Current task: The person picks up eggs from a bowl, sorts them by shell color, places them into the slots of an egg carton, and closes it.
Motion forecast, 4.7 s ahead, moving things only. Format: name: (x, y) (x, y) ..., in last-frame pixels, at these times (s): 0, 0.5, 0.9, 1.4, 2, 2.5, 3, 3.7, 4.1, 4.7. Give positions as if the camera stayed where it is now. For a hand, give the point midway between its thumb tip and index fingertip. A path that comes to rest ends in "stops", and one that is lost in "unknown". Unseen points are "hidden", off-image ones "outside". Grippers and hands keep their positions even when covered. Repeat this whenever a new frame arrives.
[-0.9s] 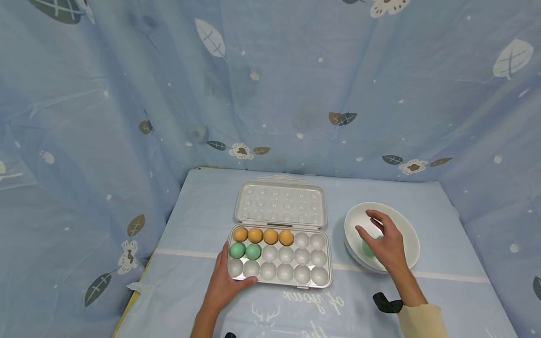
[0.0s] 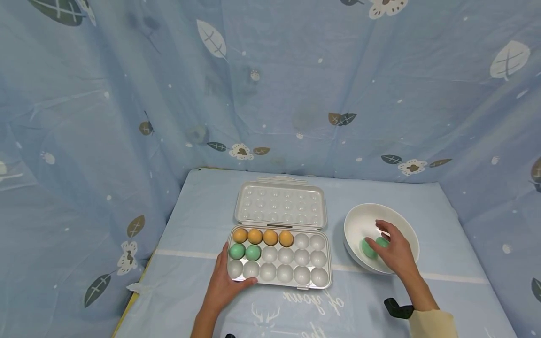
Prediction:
green egg: (369, 248) (369, 246) (368, 245) (369, 240) (369, 229) (361, 221) (346, 219) (326, 217) (309, 221) (290, 226)
right hand: (370, 232) (365, 240) (363, 245) (364, 241) (366, 228) (358, 220) (343, 218) (322, 218) (305, 222) (286, 229)

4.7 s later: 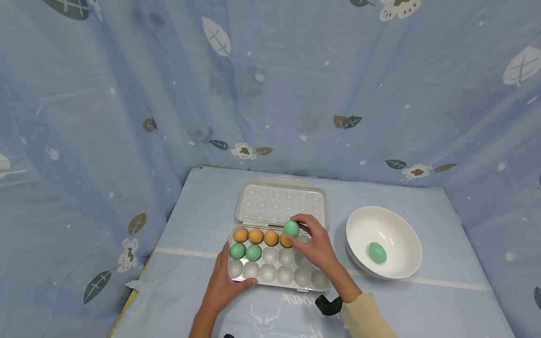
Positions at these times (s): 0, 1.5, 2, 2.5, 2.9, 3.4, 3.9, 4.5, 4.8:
green egg: (291, 228) (270, 253) stops
right hand: (286, 230) (264, 255) (266, 257) (266, 256) (270, 250) (277, 238) (290, 228) (312, 221) (323, 221)

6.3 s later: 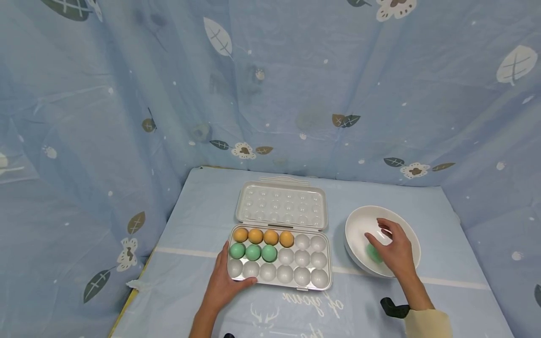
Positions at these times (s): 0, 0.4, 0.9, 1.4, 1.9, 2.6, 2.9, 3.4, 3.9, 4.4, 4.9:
green egg: (374, 253) (374, 253) (372, 249) (373, 249) (374, 249) (375, 238) (376, 231) (372, 224) (354, 223) (334, 222) (316, 226)
right hand: (371, 229) (370, 235) (364, 244) (366, 249) (367, 250) (369, 236) (371, 228) (367, 221) (350, 220) (329, 220) (312, 225)

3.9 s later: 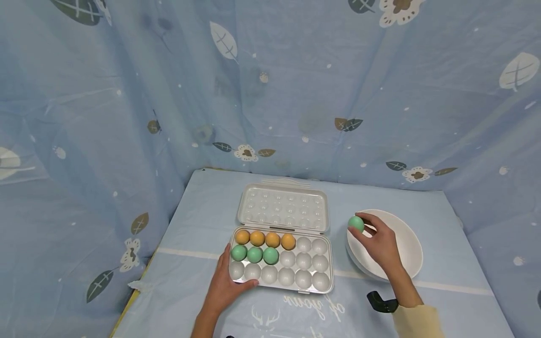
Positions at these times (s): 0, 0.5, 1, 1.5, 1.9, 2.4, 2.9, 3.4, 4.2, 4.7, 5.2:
green egg: (356, 224) (336, 224) (318, 227) (304, 233) (292, 238) (287, 248) (287, 255) stops
right hand: (352, 222) (331, 222) (314, 227) (298, 233) (289, 238) (281, 250) (280, 256) (280, 258) (280, 258) (284, 253) (299, 233)

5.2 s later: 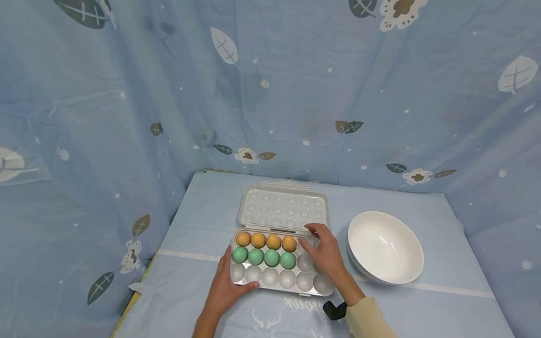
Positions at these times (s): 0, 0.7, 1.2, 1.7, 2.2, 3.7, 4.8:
white plastic egg carton lid: (283, 210) (283, 210) (283, 210) (284, 210) (285, 209) (287, 209) (286, 228)
right hand: (300, 234) (315, 213) (320, 206) (321, 209) (322, 208) (335, 209) (335, 232)

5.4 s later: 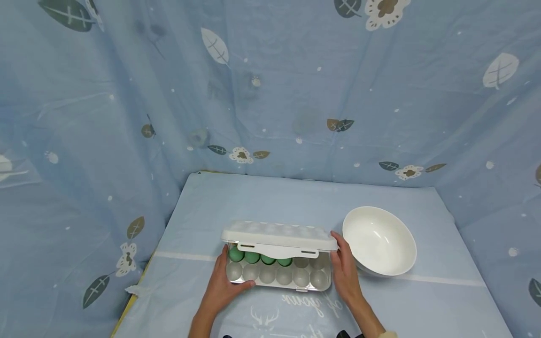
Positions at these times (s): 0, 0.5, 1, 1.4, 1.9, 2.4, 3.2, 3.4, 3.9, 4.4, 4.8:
white plastic egg carton lid: (280, 238) (278, 244) (277, 248) (277, 253) stops
left hand: (236, 263) (224, 264) (231, 259) (232, 264) (232, 267) (232, 268) (252, 272) (257, 274) (270, 278) stops
right hand: (329, 242) (330, 251) (329, 264) (325, 272) (320, 275) (318, 278) (300, 278) (297, 279) (285, 280) stops

